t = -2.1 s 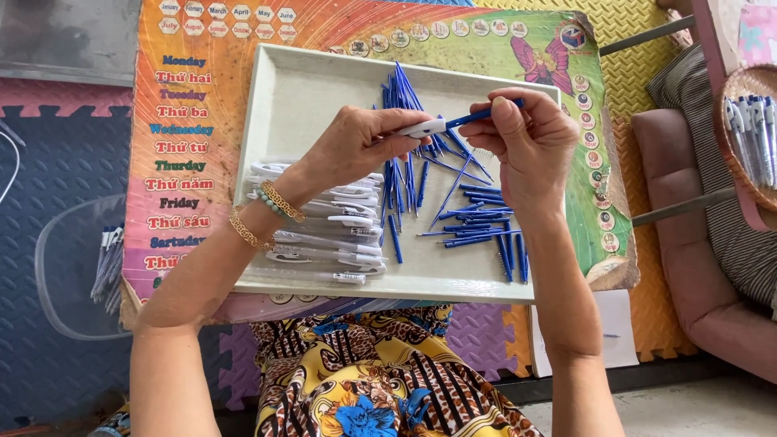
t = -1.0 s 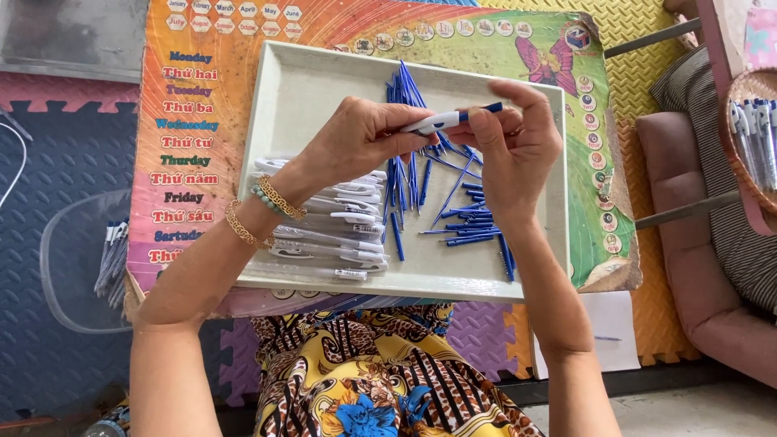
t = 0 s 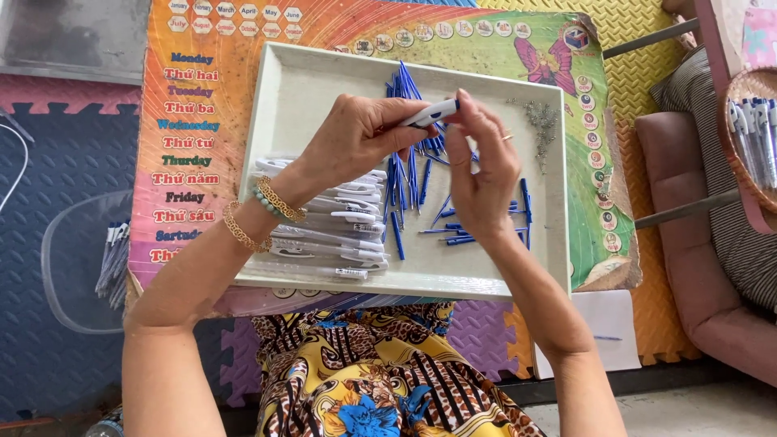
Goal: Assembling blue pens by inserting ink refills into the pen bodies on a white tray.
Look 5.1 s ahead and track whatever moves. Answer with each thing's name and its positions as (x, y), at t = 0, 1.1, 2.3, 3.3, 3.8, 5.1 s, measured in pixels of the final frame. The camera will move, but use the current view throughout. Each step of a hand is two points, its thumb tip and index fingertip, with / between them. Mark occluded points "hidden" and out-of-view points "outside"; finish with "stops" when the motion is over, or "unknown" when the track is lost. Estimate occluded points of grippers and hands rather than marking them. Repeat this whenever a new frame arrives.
white pen barrel: (410, 121) (399, 140) (111, 248) hidden hidden hidden
thin blue ink refill: hidden hidden hidden (596, 182) (585, 143) (527, 152)
small metal spring: hidden hidden hidden (496, 132) (506, 117) (508, 136)
left hand: (414, 132)/(430, 104) (405, 149)/(423, 121) (115, 251)/(85, 233) (438, 129)/(444, 124) (486, 122)/(499, 108) (501, 134)/(507, 134)
right hand: (454, 129)/(459, 93) (456, 125)/(453, 118) (460, 156)/(448, 151) (589, 183)/(598, 180) (574, 144)/(586, 141) (530, 161)/(528, 150)

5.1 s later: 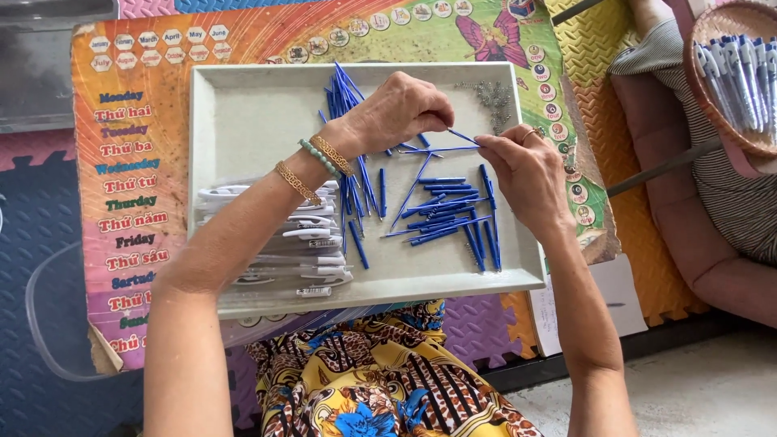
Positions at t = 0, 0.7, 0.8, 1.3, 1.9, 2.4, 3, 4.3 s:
white pen barrel: hidden (281, 170) (287, 161) (320, 169) (313, 149) (320, 145) (330, 151) (324, 148)
blue pen plunger: (422, 138) (422, 138) (422, 138) (422, 138) (410, 116) (424, 100) (412, 109) (390, 115)
thin blue ink refill: (476, 142) (399, 149) (388, 153) (369, 159) hidden hidden hidden hidden
small metal spring: (449, 130) (382, 148) (371, 153) hidden hidden hidden hidden hidden
left hand: (446, 127)/(451, 126) (303, 169)/(300, 153) (309, 163)/(307, 148) (336, 169)/(344, 153) (333, 160)/(346, 123) (342, 158)/(356, 126) (351, 158)/(366, 121) (345, 153)/(363, 122)
right hand: (481, 150)/(477, 140) (431, 158)/(405, 146) (422, 159)/(394, 150) (407, 155)/(376, 157) (414, 125)/(412, 100) (422, 106)/(427, 76) (432, 103)/(437, 92) (393, 113)/(393, 97)

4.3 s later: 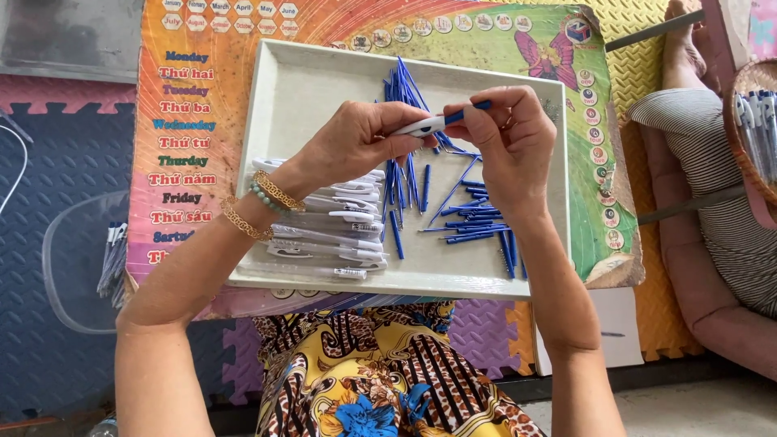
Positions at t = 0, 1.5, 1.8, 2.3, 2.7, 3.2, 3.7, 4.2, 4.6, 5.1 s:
white pen barrel: (398, 134) (402, 121) (405, 120) (394, 124) (398, 128) (398, 125) (37, 164) hidden hidden hidden
blue pen plunger: (463, 114) (460, 98) (452, 103) (436, 112) (441, 114) (213, 126) (43, 135) hidden hidden hidden
thin blue ink refill: hidden hidden hidden hidden hidden hidden hidden hidden (568, 172) (585, 206)
left hand: (415, 142)/(437, 116) (421, 140)/(428, 118) (423, 137)/(431, 116) (406, 134)/(418, 112) (411, 138)/(424, 116) (413, 135)/(424, 115) (61, 177)/(47, 155) (110, 232)/(80, 209) (428, 86)/(439, 83) (502, 94)/(501, 100)
right hand: (473, 111)/(476, 96) (465, 101)/(479, 83) (455, 114)/(453, 97) (447, 123)/(441, 103) (451, 109)/(444, 99) (448, 121)/(439, 95) (428, 162)/(426, 148) (437, 173)/(431, 155) (540, 188)/(544, 179) (563, 212)/(569, 201)

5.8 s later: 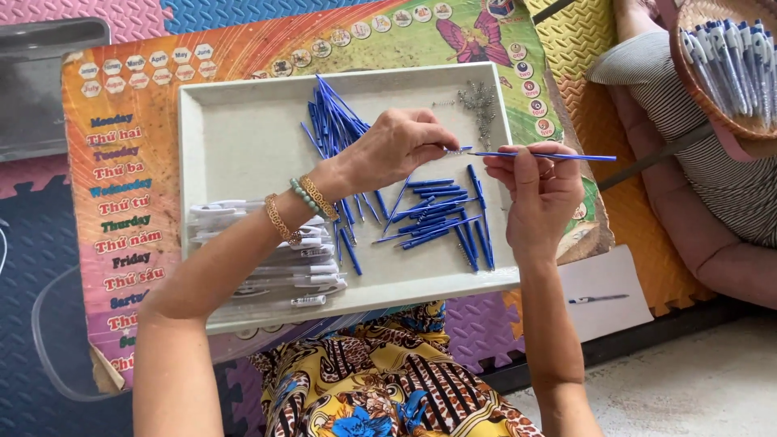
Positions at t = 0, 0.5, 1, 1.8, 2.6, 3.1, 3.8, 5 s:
white pen barrel: hidden hidden (276, 208) (285, 189) (297, 168) (273, 159) (286, 177) (294, 183)
blue pen plunger: (380, 204) (380, 204) (380, 204) (380, 204) (380, 204) (383, 196) (364, 160) (337, 136)
thin blue ink refill: (543, 155) (494, 167) (426, 178) (368, 180) (323, 141) hidden hidden hidden
small metal spring: (455, 151) (431, 171) (374, 198) (317, 199) hidden hidden hidden hidden
left hand: (443, 151)/(460, 146) (417, 172)/(432, 157) (302, 213)/(300, 196) (300, 206)/(311, 184) (278, 178)/(299, 143) (253, 149)/(276, 122) (270, 181)/(295, 150) (287, 204)/(302, 164)
right hand: (526, 153)/(532, 145) (474, 168)/(478, 161) (409, 185)/(410, 179) (350, 189)/(343, 180) (322, 152)/(315, 119) (356, 172)/(353, 157) (357, 156)/(354, 138) (321, 139)/(321, 124)

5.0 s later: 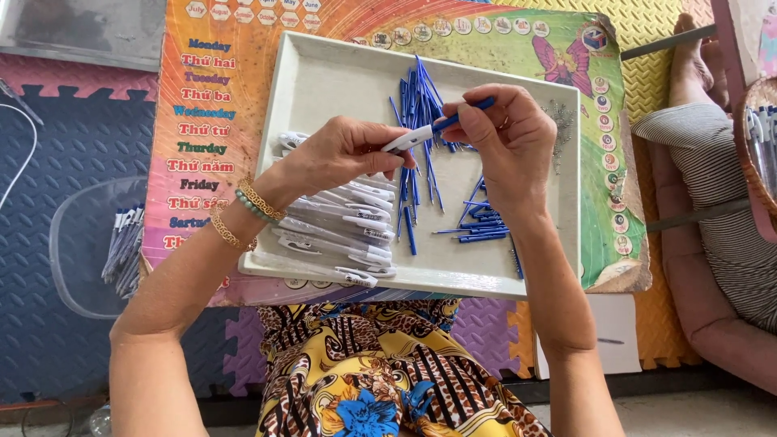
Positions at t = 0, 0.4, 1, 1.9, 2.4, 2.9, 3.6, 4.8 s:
white pen barrel: (388, 148) (391, 146) (392, 146) (399, 142) (58, 128) (131, 240) (134, 236) hidden
blue pen plunger: (465, 113) (464, 116) (454, 119) (436, 121) (59, 97) hidden hidden hidden
thin blue ink refill: (511, 154) (511, 154) (511, 154) (511, 154) (511, 154) (507, 150) (549, 135) (522, 98)
left hand: (395, 163)/(417, 131) (398, 162)/(419, 130) (395, 160)/(416, 129) (401, 154)/(421, 122) (74, 150)/(80, 122) (146, 252)/(145, 251) (136, 241)/(133, 222) (445, 128)/(451, 107)
right hand: (465, 109)/(468, 96) (463, 110)/(467, 102) (450, 116)/(454, 110) (439, 132)/(443, 99) (527, 148)/(538, 126) (518, 157)/(507, 138) (545, 149)/(541, 135) (511, 113)/(514, 109)

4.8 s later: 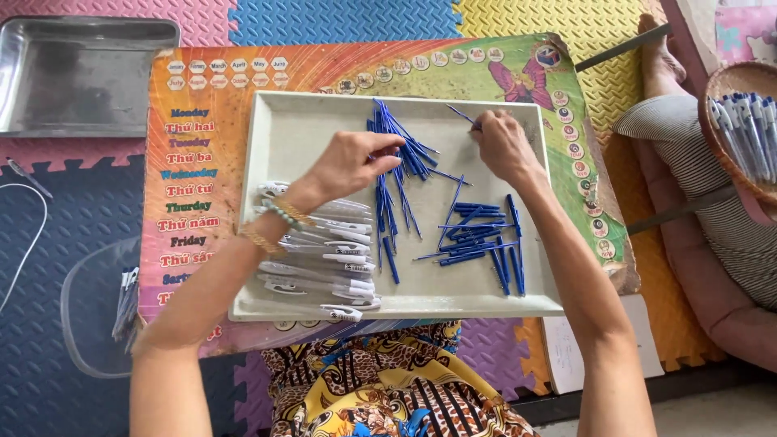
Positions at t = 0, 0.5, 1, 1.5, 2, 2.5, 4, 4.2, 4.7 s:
thin blue ink refill: (472, 121) (405, 148) (359, 150) (424, 124) (369, 166) (364, 174) (376, 164) (348, 169) (345, 172)
white pen barrel: hidden hidden hidden hidden hidden hidden (210, 77) (207, 91) (216, 98)
small metal spring: hidden hidden hidden (357, 146) (329, 138) (334, 160) (369, 139) (335, 146) (331, 149)
left hand: (400, 160)/(405, 139) (398, 153)/(404, 146) (356, 162)/(361, 142) (339, 163)/(347, 142) (312, 149)/(323, 131) (323, 168)/(331, 147) (238, 97)/(235, 85) (224, 102)/(221, 86) (234, 110)/(230, 91)
right hand: (471, 134)/(474, 129) (407, 156)/(409, 149) (368, 158)/(367, 153) (421, 114)/(406, 111) (402, 163)/(390, 147) (398, 167)/(387, 158) (408, 170)/(395, 162) (380, 174)/(370, 165) (376, 175)/(367, 166)

